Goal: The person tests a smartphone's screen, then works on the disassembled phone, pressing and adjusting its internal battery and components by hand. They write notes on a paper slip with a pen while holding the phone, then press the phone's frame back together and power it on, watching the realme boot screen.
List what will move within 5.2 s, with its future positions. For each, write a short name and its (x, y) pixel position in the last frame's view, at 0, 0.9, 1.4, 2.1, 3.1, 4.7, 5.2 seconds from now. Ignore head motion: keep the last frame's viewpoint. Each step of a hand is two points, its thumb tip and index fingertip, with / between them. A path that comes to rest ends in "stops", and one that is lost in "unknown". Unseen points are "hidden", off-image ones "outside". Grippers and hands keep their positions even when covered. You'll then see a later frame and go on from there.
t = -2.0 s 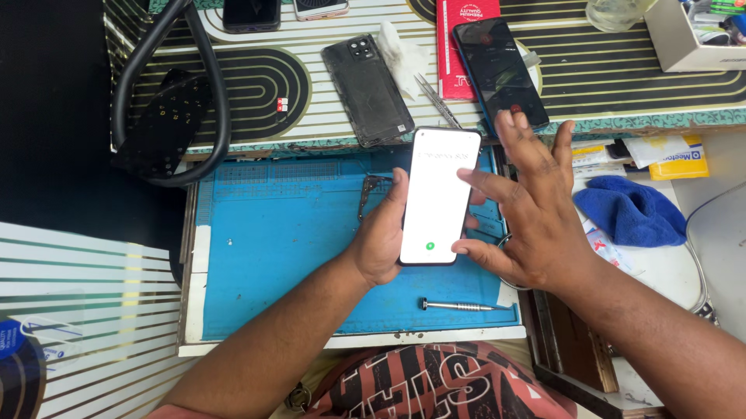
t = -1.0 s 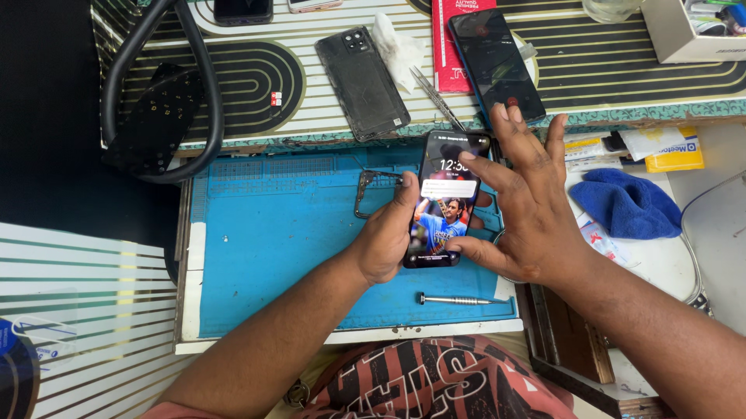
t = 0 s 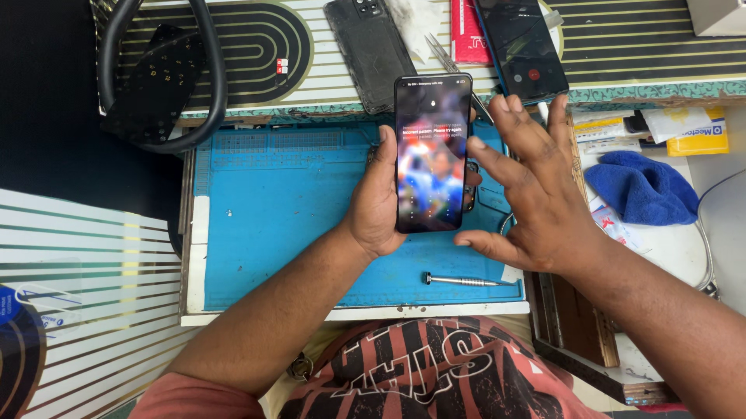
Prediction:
realme smartphone with back cover removed: (432, 154) (433, 126) (417, 122) (345, 94) (314, 272) (299, 140) (291, 120)
left hand: (379, 125)/(457, 134) (381, 100)/(456, 98) (361, 99)/(442, 72) (270, 167)/outside unknown
right hand: (454, 238)/(475, 143) (449, 202)/(459, 135) (451, 214)/(469, 100) (395, 313)/(493, 81) (611, 275)/(319, 287) unknown

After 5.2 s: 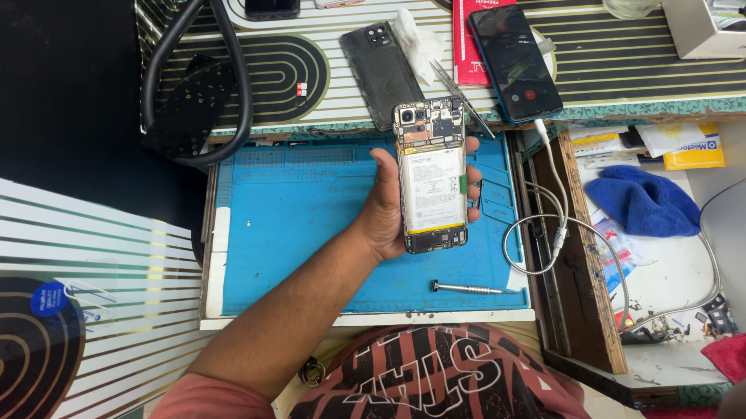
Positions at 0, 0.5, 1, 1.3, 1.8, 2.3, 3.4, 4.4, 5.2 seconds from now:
realme smartphone with back cover removed: (431, 176) (435, 178) (447, 199) (452, 207) (450, 210) (450, 210) (445, 190) stops
left hand: (367, 151)/(473, 142) (375, 149)/(474, 146) (395, 172)/(477, 176) (402, 182)/(478, 185) (404, 189)/(475, 193) (405, 188)/(475, 195) (406, 202)/(464, 153) (417, 202)/(458, 156) (419, 202)/(460, 158)

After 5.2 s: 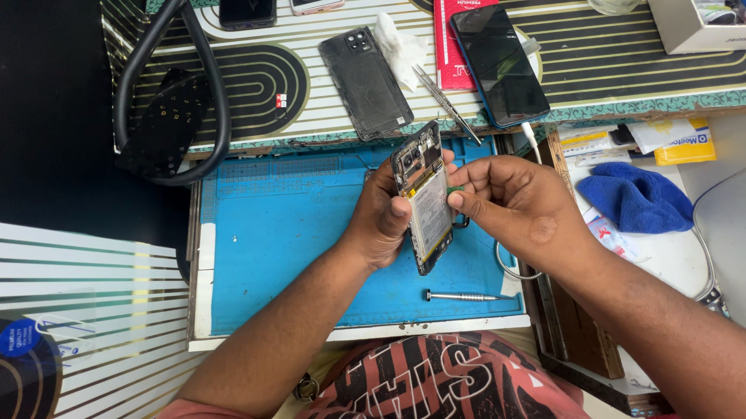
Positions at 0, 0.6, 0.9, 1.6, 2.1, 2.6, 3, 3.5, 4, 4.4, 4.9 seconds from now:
realme smartphone with back cover removed: (424, 198) (423, 199) (421, 196) (405, 202) (405, 206) (410, 203) (416, 200) (414, 198) (402, 193) (381, 184) (372, 182)
left hand: (396, 211)/(442, 159) (396, 212)/(441, 160) (391, 211)/(437, 156) (360, 216)/(432, 158) (358, 214)/(434, 161) (380, 228)/(431, 157) (398, 228)/(426, 153) (390, 220)/(420, 147) (354, 198)/(424, 144) (323, 186)/(402, 130) (322, 195)/(389, 126)
right hand: (459, 203)/(450, 187) (459, 202)/(449, 186) (458, 202)/(450, 184) (451, 212)/(448, 189) (448, 217)/(447, 200) (449, 212)/(454, 202) (450, 204)/(458, 202) (453, 202)/(458, 199) (463, 197)/(466, 184) (461, 222)/(457, 216) (449, 225)/(453, 222)

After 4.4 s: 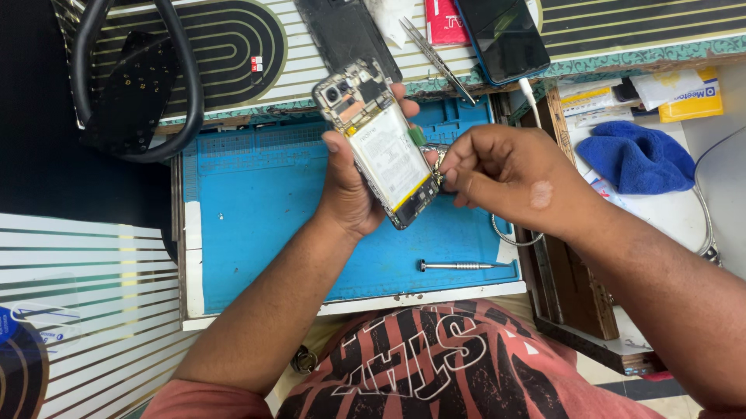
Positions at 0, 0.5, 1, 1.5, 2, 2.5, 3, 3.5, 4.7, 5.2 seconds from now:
left hand: (323, 145)/(398, 91) (322, 154)/(385, 88) (335, 156)/(386, 92) (345, 163)/(389, 96) (356, 156)/(383, 98) (358, 155)/(382, 99) (328, 151)/(373, 93) (332, 142)/(376, 90) (330, 147)/(372, 97) (330, 156)/(375, 105)
right hand: (456, 182)/(452, 177) (444, 186)/(448, 182) (438, 188)/(443, 183) (437, 189)/(442, 184) (440, 193)/(448, 186) (438, 196)/(449, 188) (435, 177)/(439, 182) (477, 118)/(475, 96) unknown

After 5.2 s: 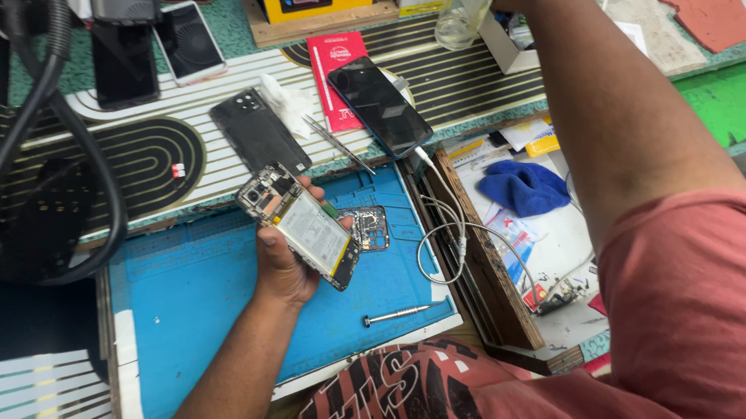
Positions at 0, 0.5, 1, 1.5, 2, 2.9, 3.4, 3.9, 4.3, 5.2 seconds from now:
realme smartphone with back cover removed: (300, 226) (301, 225) (310, 218) (306, 215) (291, 215) (200, 194) (238, 196) (262, 190) (294, 184) (301, 195)
blue and white pen: hidden hidden (549, 142) (545, 133) (622, 131) (363, 209) (366, 250) (345, 287) (364, 278) (358, 275)
white paper slip with yellow print: (525, 132) (525, 132) (525, 132) (538, 124) (550, 126) (296, 294) (302, 304) stops
left hand: (264, 243)/(305, 183) (262, 242)/(305, 184) (274, 230)/(315, 176) (268, 226)/(309, 172) (250, 228)/(300, 174) (112, 203)/(217, 145) (153, 203)/(248, 150) (185, 188)/(276, 149) (228, 184)/(303, 141) (237, 194)/(314, 153)

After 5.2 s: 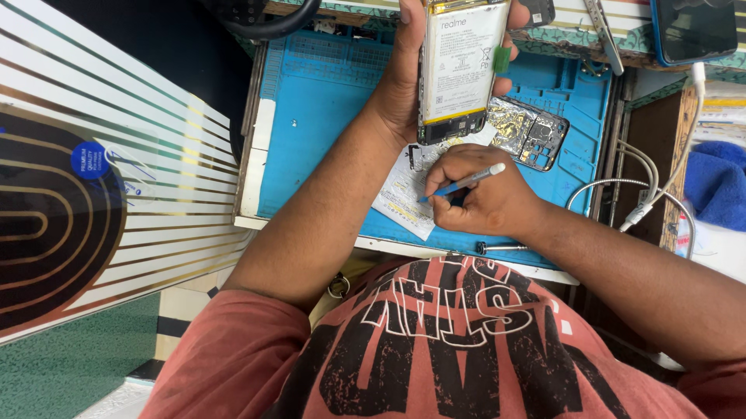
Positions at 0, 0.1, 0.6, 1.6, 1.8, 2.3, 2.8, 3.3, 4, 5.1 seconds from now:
blue and white pen: (463, 183) (464, 181) (464, 177) (466, 168) (466, 168) (475, 184) (467, 184) (469, 180) (471, 175) (478, 167)
left hand: (397, 14)/(501, 8) (395, 16)/(499, 8) (394, 19)/(498, 7) (391, 20)/(495, 7) (390, 17)/(496, 6) (389, 13)/(497, 7) (383, 9)/(491, 7) stops
right hand: (436, 204)/(439, 193) (437, 203)/(440, 192) (436, 201)/(439, 188) (435, 193)/(437, 181) (436, 194)/(440, 182) (446, 207)/(445, 195) (439, 206)/(442, 195) (440, 202)/(442, 192) (440, 198)/(442, 187) (447, 192)/(451, 182)

